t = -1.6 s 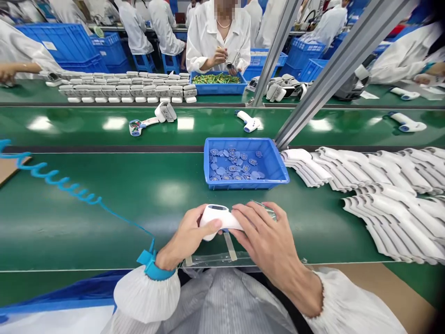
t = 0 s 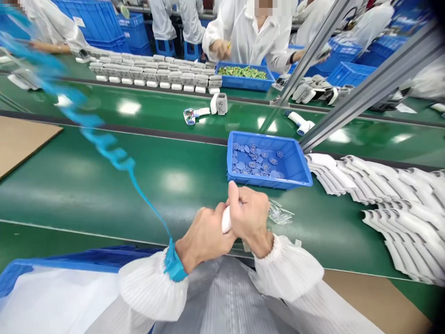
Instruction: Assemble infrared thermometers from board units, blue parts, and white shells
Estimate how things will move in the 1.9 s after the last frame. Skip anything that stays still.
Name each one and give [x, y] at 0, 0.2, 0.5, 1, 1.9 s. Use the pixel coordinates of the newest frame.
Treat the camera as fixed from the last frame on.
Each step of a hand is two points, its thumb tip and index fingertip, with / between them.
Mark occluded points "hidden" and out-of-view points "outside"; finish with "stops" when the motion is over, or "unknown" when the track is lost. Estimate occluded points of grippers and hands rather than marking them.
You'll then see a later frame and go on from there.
thermometer board unit with blue trim: [227, 220] [219, 205] [209, 197] [219, 191] [232, 201]
white thermometer shell half: [226, 221] [213, 210] [209, 201] [216, 194] [236, 204]
left hand: [239, 226]/[234, 219] [215, 217]/[204, 217] [200, 201]/[200, 196] [224, 171]/[223, 185] [225, 185]/[217, 201]
right hand: [230, 185]/[230, 211] [247, 166]/[244, 181] [234, 149]/[238, 149] [241, 154]/[235, 150] [244, 206]/[238, 202]

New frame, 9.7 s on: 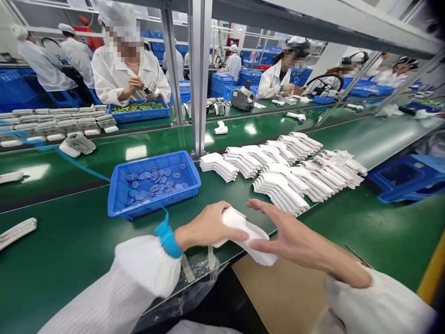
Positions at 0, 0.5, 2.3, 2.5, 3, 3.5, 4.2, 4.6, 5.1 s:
stack of white shell halves: [247, 236] [239, 194] hidden [244, 197] stops
thermometer board unit with blue trim: [10, 177] [10, 177] outside outside outside [9, 254] [24, 243] [26, 246] [42, 248]
left hand: [250, 241]/[237, 216] [212, 216]/[206, 199] [28, 167]/[30, 171] [31, 229]/[21, 227] [123, 256]/[113, 254] [121, 251]/[131, 253] [126, 256]/[120, 238] [121, 257]/[118, 240] [131, 254]/[130, 234]
right hand: [249, 244]/[246, 207] [250, 204]/[253, 194] [108, 224]/[104, 214] [67, 215]/[58, 213] [130, 228]/[138, 239] [175, 216]/[180, 212] [132, 265]/[126, 255] [138, 266]/[133, 248] [135, 273]/[140, 252]

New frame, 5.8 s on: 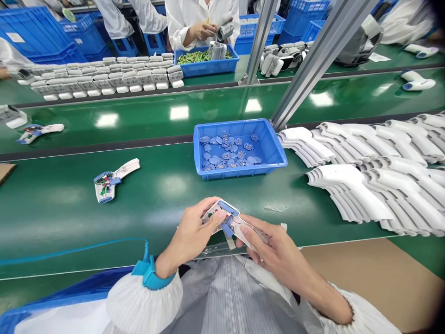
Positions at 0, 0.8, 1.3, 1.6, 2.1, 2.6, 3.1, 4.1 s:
thermometer board unit with blue trim: [227, 218] [235, 216] [222, 208] [225, 213] [231, 214] hidden hidden [175, 199]
white thermometer shell half: [343, 174] [352, 177] [263, 200] [226, 211] [219, 219] hidden hidden [173, 206]
left hand: [226, 212]/[227, 208] [231, 213]/[233, 206] [214, 189]/[230, 200] [230, 209]/[228, 201] [234, 227]/[231, 214] [223, 227]/[230, 223] [227, 228]/[230, 217] [175, 209]/[170, 190]
right hand: [242, 225]/[229, 233] [348, 186]/[357, 189] [276, 213]/[278, 196] [238, 219]/[237, 201] [234, 221]/[229, 212] [206, 192]/[220, 215] [209, 198]/[223, 220] [224, 151]/[220, 149]

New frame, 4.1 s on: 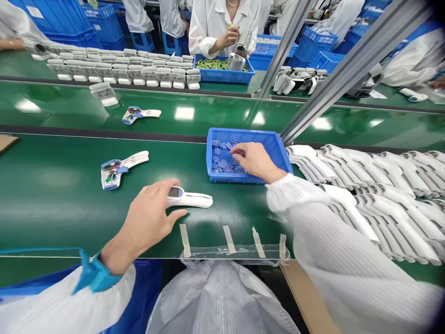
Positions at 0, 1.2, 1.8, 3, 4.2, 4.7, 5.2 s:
thermometer board unit with blue trim: [184, 196] [205, 175] [217, 183] [240, 199] [220, 216] [199, 195] [197, 112]
white thermometer shell half: [185, 201] [207, 179] [218, 187] [240, 202] [223, 222] [199, 195] [197, 112]
thermometer board unit with blue trim: [139, 114] [139, 114] [139, 114] [139, 114] [139, 114] [139, 114] [244, 121]
small blue oval cap: hidden [229, 152] [228, 176] hidden hidden [235, 190] hidden
left hand: [183, 205]/[181, 186] [213, 183]/[209, 180] [221, 188]/[220, 181] [234, 205]/[230, 199] [232, 207]/[219, 206] [195, 172]/[177, 187] [160, 124]/[154, 131]
right hand: [235, 156]/[231, 154] [230, 152]/[225, 146] [231, 178]/[222, 170] [241, 201]/[237, 198] [231, 231]/[225, 233] [237, 178]/[232, 177] [246, 114]/[252, 124]

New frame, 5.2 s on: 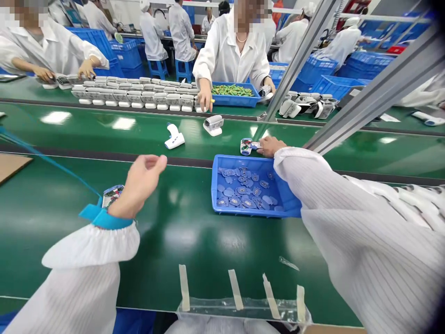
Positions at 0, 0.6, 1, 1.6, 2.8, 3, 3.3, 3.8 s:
thermometer board unit with blue trim: [251, 146] [247, 243] [268, 283] [251, 266] [227, 275] [234, 292] [236, 286] hidden
white thermometer shell half: hidden [386, 254] [386, 254] [373, 247] [229, 295] [231, 303] [227, 301] hidden
left hand: [166, 154]/[160, 159] [241, 234]/[237, 221] [246, 262]/[245, 255] [241, 248]/[239, 242] [246, 276]/[229, 252] [227, 278]/[220, 248] [219, 281]/[222, 252] [231, 287]/[236, 289]
right hand: [253, 140]/[260, 149] [256, 240]/[253, 228] [270, 259]/[265, 268] [365, 254]/[381, 263] [232, 236]/[233, 263] [245, 255]/[241, 305] [229, 298]/[225, 295] [215, 238]/[231, 275]

